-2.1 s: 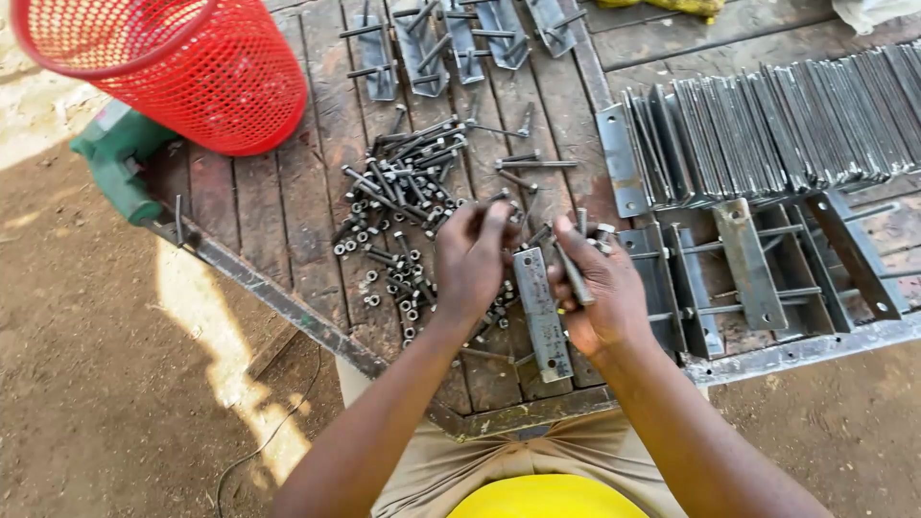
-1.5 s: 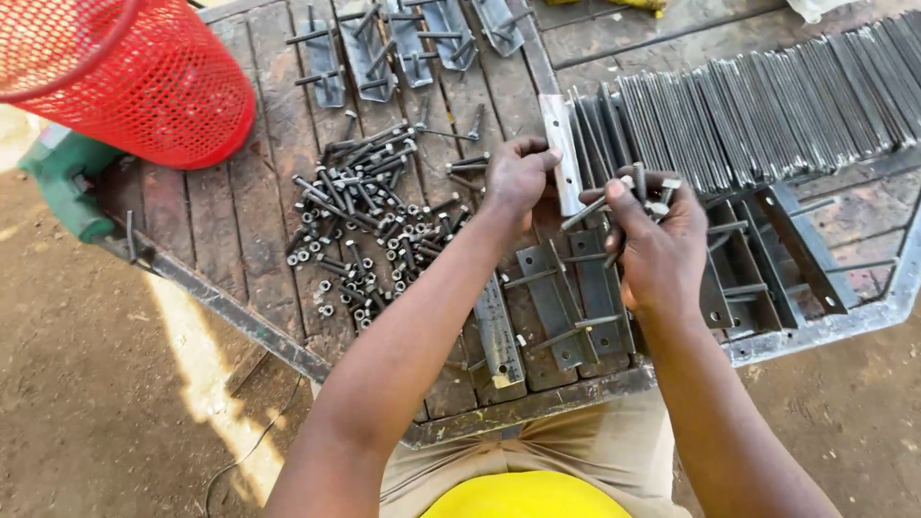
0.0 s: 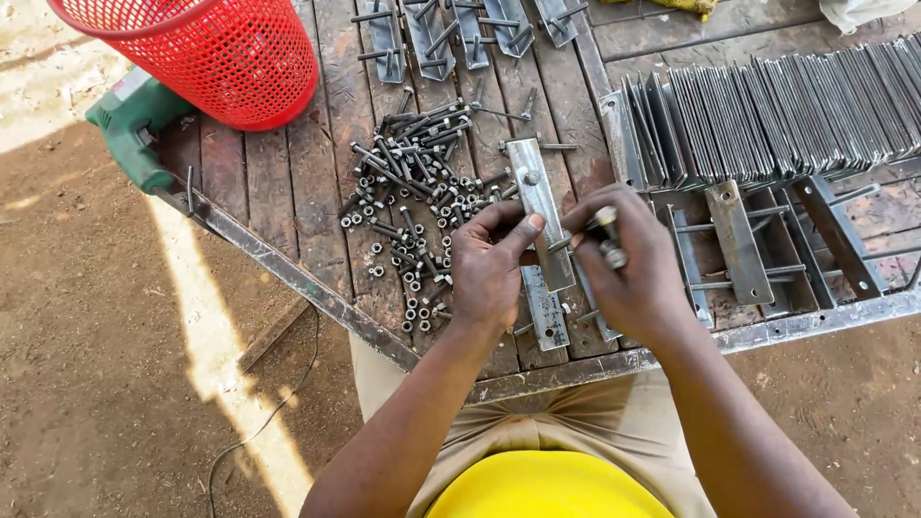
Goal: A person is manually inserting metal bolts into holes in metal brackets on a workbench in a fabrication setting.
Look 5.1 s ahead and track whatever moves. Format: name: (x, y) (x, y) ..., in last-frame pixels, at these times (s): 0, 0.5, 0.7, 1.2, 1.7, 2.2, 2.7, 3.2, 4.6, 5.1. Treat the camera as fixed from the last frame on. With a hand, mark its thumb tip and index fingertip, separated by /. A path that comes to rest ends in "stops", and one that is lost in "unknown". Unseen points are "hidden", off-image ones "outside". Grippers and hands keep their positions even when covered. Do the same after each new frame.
steel angle bracket: (540, 213) (539, 219) (562, 223) (616, 229) (649, 228) (634, 244) stops
steel angle bracket: (619, 141) (619, 141) (619, 141) (619, 141) (619, 141) (615, 140) (600, 138) (567, 189) (507, 174) (534, 192)
bunch of steel bolts: (604, 237) (614, 255) (607, 252) (726, 235) (735, 227) (748, 176) (704, 76) (614, 138) (533, 211) (625, 178)
left hand: (547, 213)/(537, 202) (537, 217)/(528, 209) (554, 226)/(553, 218) (619, 225)/(619, 224) (667, 227)/(651, 218) (623, 120)/(607, 120) (592, 132)/(595, 122) (554, 176)/(552, 171) (499, 168)/(505, 170) (521, 164)/(519, 163)
right hand: (582, 237)/(568, 227) (570, 252)/(567, 221) (553, 266)/(582, 223) (724, 187)/(717, 186) (735, 191)/(730, 172) (764, 139)/(757, 134) (687, 54)/(698, 35) (596, 129)/(582, 107) (525, 219)/(519, 199) (615, 169)/(594, 177)

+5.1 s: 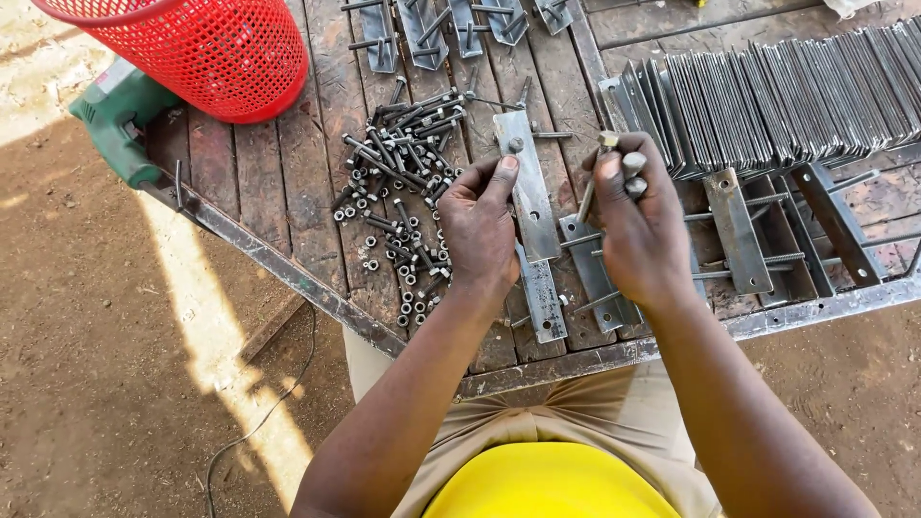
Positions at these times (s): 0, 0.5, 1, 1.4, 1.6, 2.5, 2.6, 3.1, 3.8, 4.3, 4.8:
steel angle bracket: (527, 184) (540, 185) (552, 186) (562, 198) (568, 233) (574, 276) stops
steel angle bracket: (616, 109) (616, 109) (616, 109) (616, 109) (616, 109) (616, 109) (628, 120) (614, 97) (534, 213) (523, 227) (515, 235)
bunch of steel bolts: (619, 168) (584, 227) (611, 224) (632, 216) (694, 187) (750, 135) (760, 130) (701, 103) (558, 184) (584, 179) (551, 248)
left hand: (513, 155)/(512, 155) (538, 165)/(538, 161) (551, 160)/(552, 159) (552, 173)/(556, 176) (574, 214)/(572, 224) (620, 115)/(611, 131) (646, 100)/(631, 120) (593, 94)/(595, 94) (531, 209)/(531, 195) (515, 218)/(517, 210) (500, 220)/(496, 217)
right hand: (608, 159)/(587, 168) (565, 221)/(567, 205) (607, 228)/(595, 208) (604, 216)/(602, 191) (659, 174)/(654, 168) (784, 106)/(758, 101) (808, 99)/(768, 104) (703, 102)/(707, 96) (531, 180)/(532, 162) (575, 177)/(563, 154) (546, 221)/(533, 212)

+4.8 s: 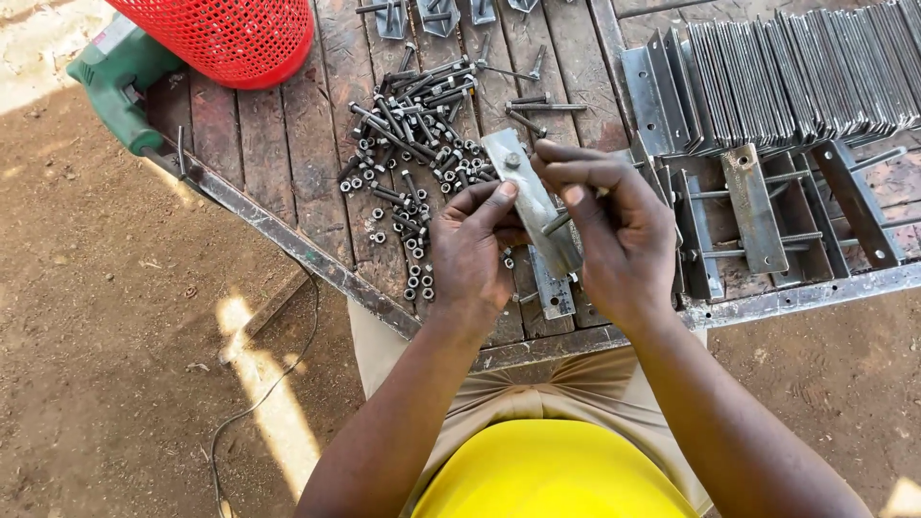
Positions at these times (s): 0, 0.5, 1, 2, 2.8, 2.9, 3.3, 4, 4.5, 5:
steel angle bracket: (531, 201) (516, 205) (648, 192) (726, 191) (719, 215) stops
left hand: (513, 189)/(510, 186) (497, 192)/(496, 189) (604, 202)/(610, 183) (522, 235)/(539, 232) (403, 148)/(415, 154) (404, 150)/(417, 155) (428, 160)/(422, 141) (352, 119)/(355, 117) (370, 128)/(374, 133) (449, 166)/(458, 160)
right hand: (565, 187)/(552, 176) (547, 221)/(521, 166) (655, 204)/(653, 188) (741, 215)/(745, 215) (616, 174)/(631, 154) (592, 182)/(604, 157) (556, 194)/(560, 171) (468, 218)/(470, 204) (441, 210)/(456, 199) (452, 182)/(459, 134)

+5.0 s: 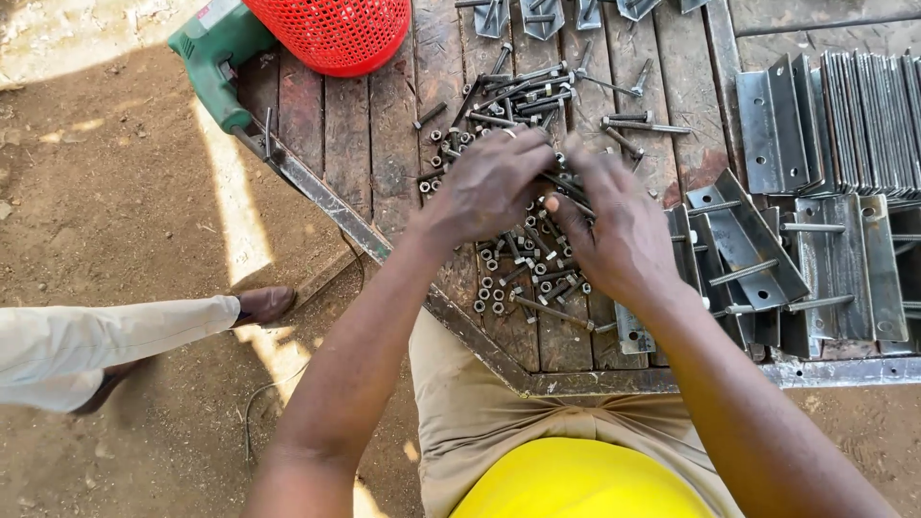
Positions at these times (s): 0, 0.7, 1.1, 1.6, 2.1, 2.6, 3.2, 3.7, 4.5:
steel angle bracket: (766, 129) (766, 129) (766, 129) (766, 129) (766, 129) (767, 136) (730, 114) (657, 175) (634, 200)
bunch of steel bolts: (567, 194) (493, 315) (344, 294) (440, 248) (742, 231) (900, 197) (912, 136) (765, 172) hidden
bunch of steel bolts: hidden hidden (491, 128) (536, 130) (586, 133) (638, 111) (699, 84) (630, 144) (599, 174)
left hand: (544, 178)/(552, 171) (504, 115)/(511, 108) (511, 105)/(507, 99) (511, 143)/(493, 156) (603, 134)/(611, 110) (824, 106)/(747, 93) (699, 108)/(695, 122) (630, 171)/(631, 184) (603, 197)/(608, 206)
right hand: (553, 198)/(568, 148) (464, 359)/(518, 319) (276, 355)/(368, 280) (436, 230)/(437, 261) (739, 238)/(726, 222) (892, 200)/(878, 177) (907, 159)/(889, 135) (762, 196)/(740, 172) (675, 270)/(681, 256)

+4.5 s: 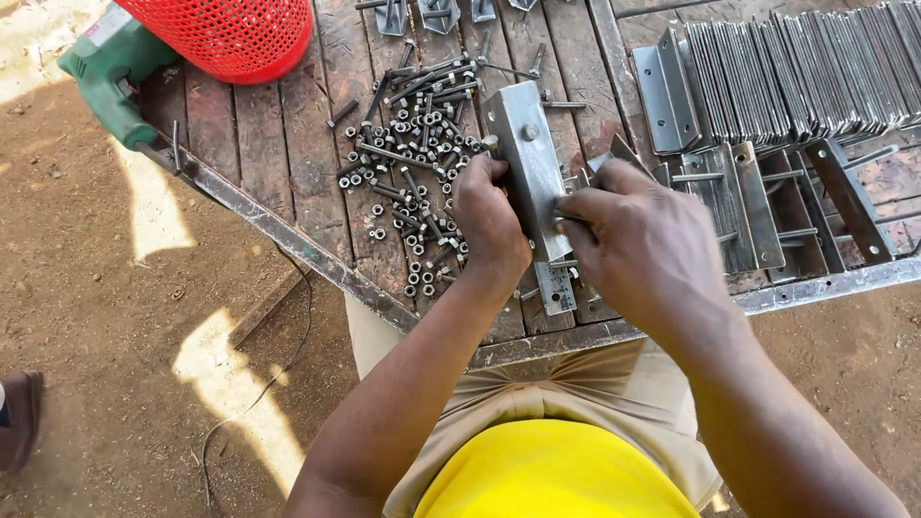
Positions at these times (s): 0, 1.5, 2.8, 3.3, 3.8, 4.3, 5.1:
steel angle bracket: (530, 170) (696, 174) (676, 175) stops
steel angle bracket: (665, 96) (665, 96) (670, 73) (600, 25) (539, 142) (534, 189) (513, 179)
bunch of steel bolts: (488, 145) (541, 182) (840, 159) (801, 119) (598, 106) (562, 109) (558, 179)
left hand: (496, 167)/(501, 175) (541, 169)/(566, 161) (679, 62)/(666, 67) (571, 23)/(576, 13) (510, 127)/(523, 115) (506, 177)/(514, 162) (491, 174)/(492, 164)
right hand: (558, 220)/(565, 209) (715, 214)/(720, 203) (870, 123)/(847, 138) (797, 101)/(776, 130) (577, 111)/(594, 104) (541, 109)/(571, 96) (573, 141)/(527, 161)

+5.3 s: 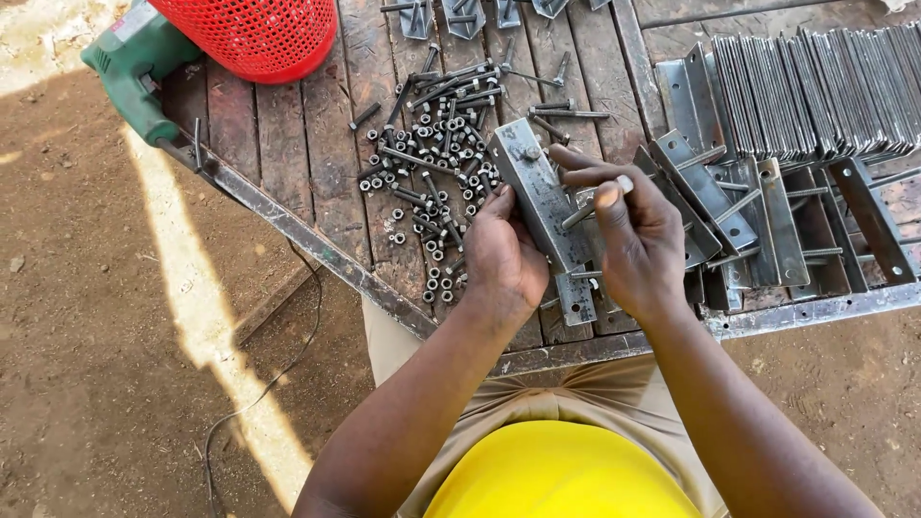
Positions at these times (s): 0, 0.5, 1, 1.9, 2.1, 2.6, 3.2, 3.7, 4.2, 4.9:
steel angle bracket: (541, 196) (560, 204) (652, 185) (795, 184) (765, 184) stops
bunch of steel bolts: hidden hidden hidden hidden hidden hidden hidden hidden (497, 97) (520, 73)
bunch of steel bolts: hidden hidden hidden hidden hidden hidden hidden (418, 93) (437, 94) (437, 82)
left hand: (511, 189)/(515, 181) (522, 196)/(536, 182) (622, 160)/(635, 158) (586, 197)/(600, 205) (506, 159)/(513, 164) (375, 131)/(381, 132) (386, 145)/(390, 142) (409, 101)/(413, 92) (436, 113)/(432, 112) (431, 95)/(435, 86)
right hand: (600, 181)/(562, 180) (578, 243)/(576, 223) (644, 223)/(660, 205) (790, 200)/(797, 206) (697, 181)/(706, 180) (554, 175)/(559, 167) (685, 121)/(707, 116) (526, 94)/(529, 88) (486, 124)/(495, 110) (511, 103)/(510, 86)

